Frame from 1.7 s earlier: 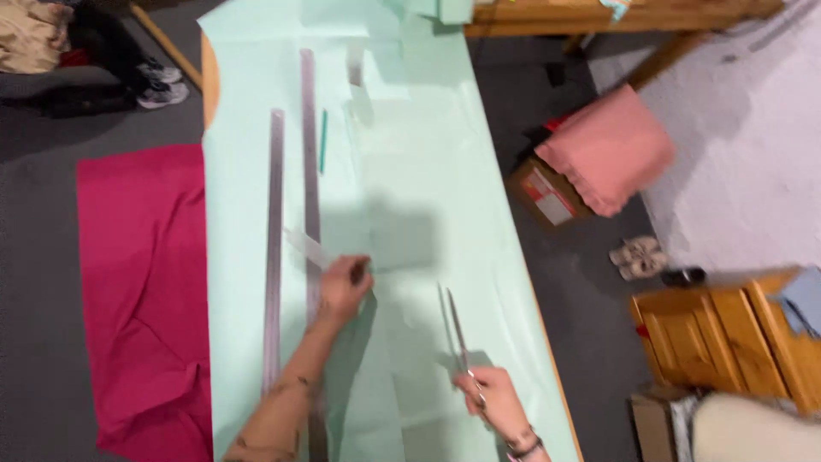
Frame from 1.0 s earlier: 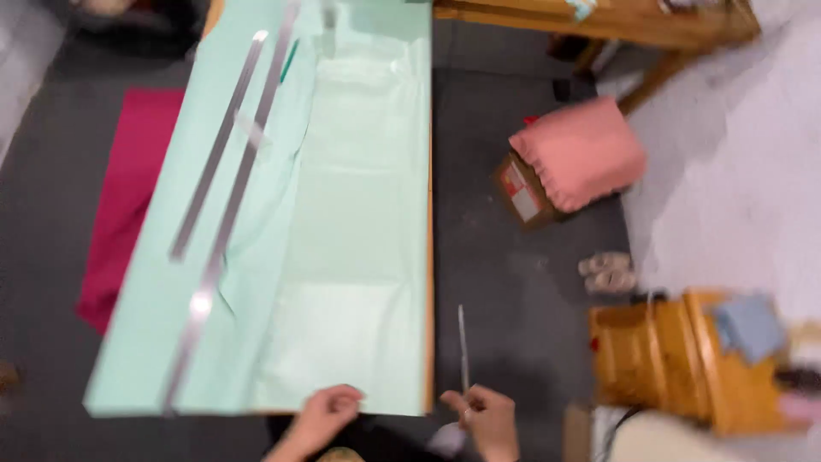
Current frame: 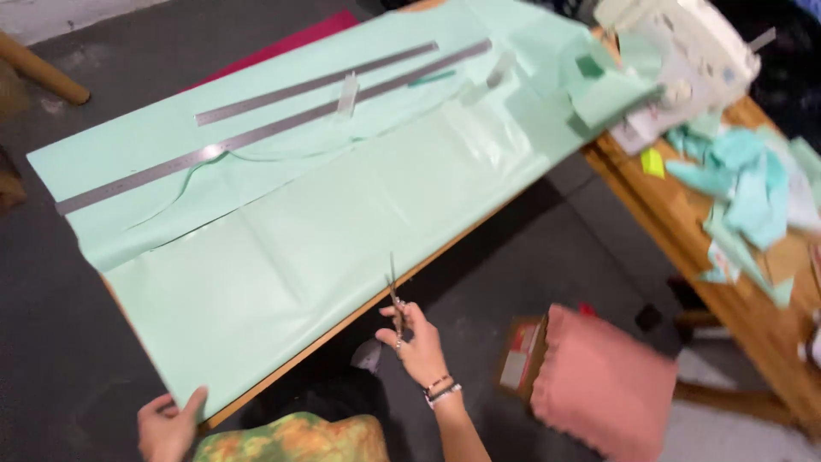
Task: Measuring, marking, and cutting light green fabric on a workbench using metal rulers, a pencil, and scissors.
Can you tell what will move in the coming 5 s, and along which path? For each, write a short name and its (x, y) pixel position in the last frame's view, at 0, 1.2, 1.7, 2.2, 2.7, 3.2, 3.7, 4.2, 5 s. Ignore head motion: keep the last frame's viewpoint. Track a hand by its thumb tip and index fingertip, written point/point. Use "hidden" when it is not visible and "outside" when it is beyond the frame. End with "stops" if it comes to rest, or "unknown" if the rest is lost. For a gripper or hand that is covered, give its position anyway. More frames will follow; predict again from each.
metal scissors: (396, 303) (446, 206) (479, 178) (508, 155) (532, 134) (522, 136) (516, 117) (372, 62) (378, 70)
shorter metal ruler: (321, 82) (321, 82) (321, 82) (321, 82) (321, 82) (321, 82) (321, 82) (321, 82) (303, 91)
light green fabric sheet: (353, 180) (422, 146) (428, 144) (424, 148) (422, 150) (413, 156) (428, 141) stops
left hand: (201, 386)/(170, 405) (438, 145)/(422, 126) (598, 146)/(581, 159) (481, 205)/(474, 193) (484, 203)/(450, 207) (440, 265)/(406, 262) (457, 207)/(438, 215) (404, 167)/(367, 149) (433, 182)/(404, 169)
right hand: (377, 330)/(385, 317) (426, 224)/(417, 229) (490, 162)/(456, 163) (517, 158)/(505, 161) (522, 159)/(537, 153) (516, 162)/(529, 159) (515, 144)/(527, 138) (394, 78)/(394, 75) (399, 61)/(398, 58)

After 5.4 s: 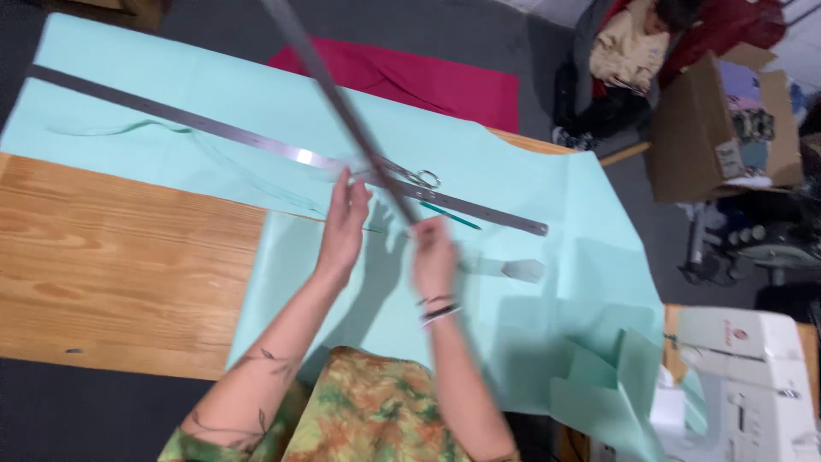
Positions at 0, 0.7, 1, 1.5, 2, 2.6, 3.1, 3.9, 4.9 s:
shorter metal ruler: (336, 100) (250, 252) (292, 234) (296, 232) (305, 229) (293, 229) stops
light green fabric sheet: (385, 257) (385, 257) (385, 257) (385, 257) (385, 257) (381, 284) (383, 290) (375, 286) (376, 285)
left hand: (356, 186)/(346, 170) (279, 266)/(253, 255) (298, 252)/(281, 226) (292, 242)/(297, 235) (343, 276)/(318, 236) (291, 323)/(274, 282) (244, 377)/(257, 376) (217, 364)/(212, 376) (224, 369)/(207, 383)
right hand: (424, 237)/(418, 231) (465, 284)/(468, 274) (472, 268)/(476, 262) (466, 264)/(477, 261) (449, 274)/(458, 257) (487, 306)/(493, 303) (467, 334)/(475, 337) (459, 324)/(464, 322) (462, 322)/(464, 325)

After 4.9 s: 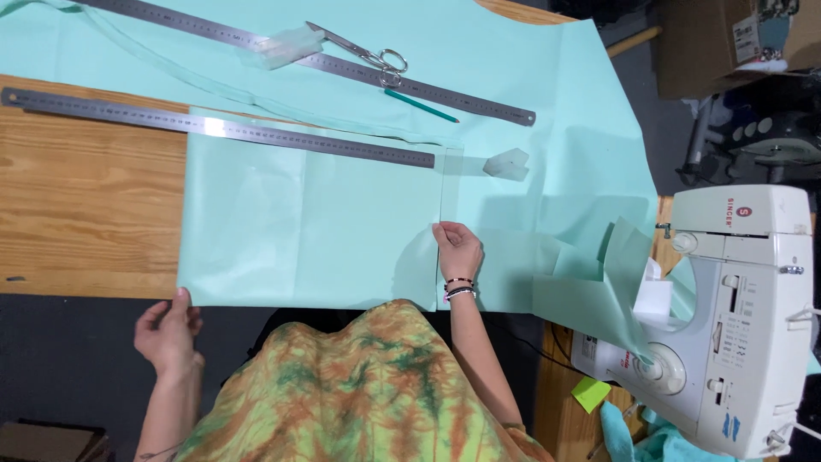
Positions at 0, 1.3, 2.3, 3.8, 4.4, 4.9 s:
shorter metal ruler: (224, 128) (224, 128) (229, 118) (206, 115) (213, 113) (219, 115)
left hand: (180, 289)/(165, 304) (279, 191)/(233, 155) (282, 166)/(229, 122) (269, 153)/(214, 120) (279, 155)/(213, 117) (281, 159)/(216, 116)
right hand: (436, 226)/(439, 230) (437, 230)/(449, 223) (402, 179)/(416, 150) (405, 182)/(410, 153) stops

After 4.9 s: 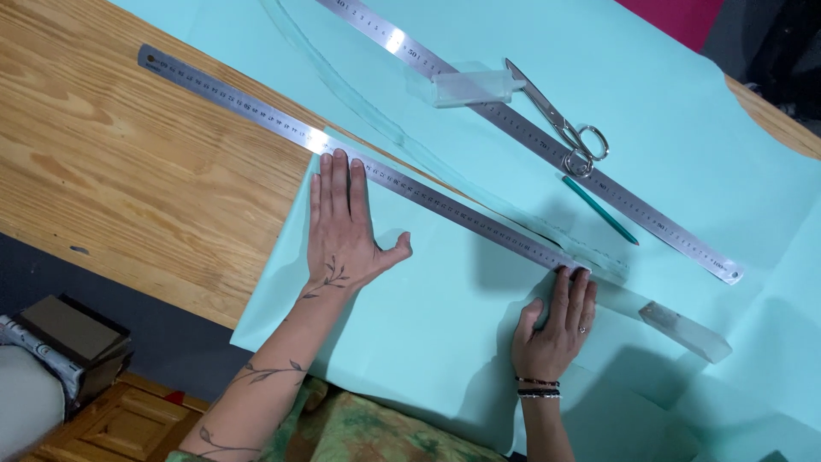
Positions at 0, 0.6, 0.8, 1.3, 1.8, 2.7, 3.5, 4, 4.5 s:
shorter metal ruler: (362, 162) (369, 163) (378, 170) (383, 171) (382, 175) (433, 190) (443, 194) (447, 201) (465, 213)
green pencil: (599, 210) (599, 210) (599, 210) (606, 208) (682, 311) (627, 315) (623, 322) (643, 399) outside
light green fabric sheet: (449, 263) (449, 263) (449, 263) (449, 263) (449, 263) (449, 263) (449, 263) (449, 263) (527, 283)
left hand: (409, 228)/(357, 160) (409, 234)/(365, 164) (410, 234)/(372, 167) (433, 230)/(390, 167) (431, 232)/(394, 170) (556, 286)/(587, 272) (569, 306)/(599, 281) (569, 313)/(604, 284) (569, 344)/(591, 280)
right hand: (540, 304)/(567, 271) (541, 299)/(569, 269) (546, 301)/(571, 275) (630, 228)/(637, 217) (635, 293)/(652, 296) (619, 284)/(616, 284) (614, 289)/(615, 289) (641, 358)/(627, 352) (512, 449)/(515, 451)

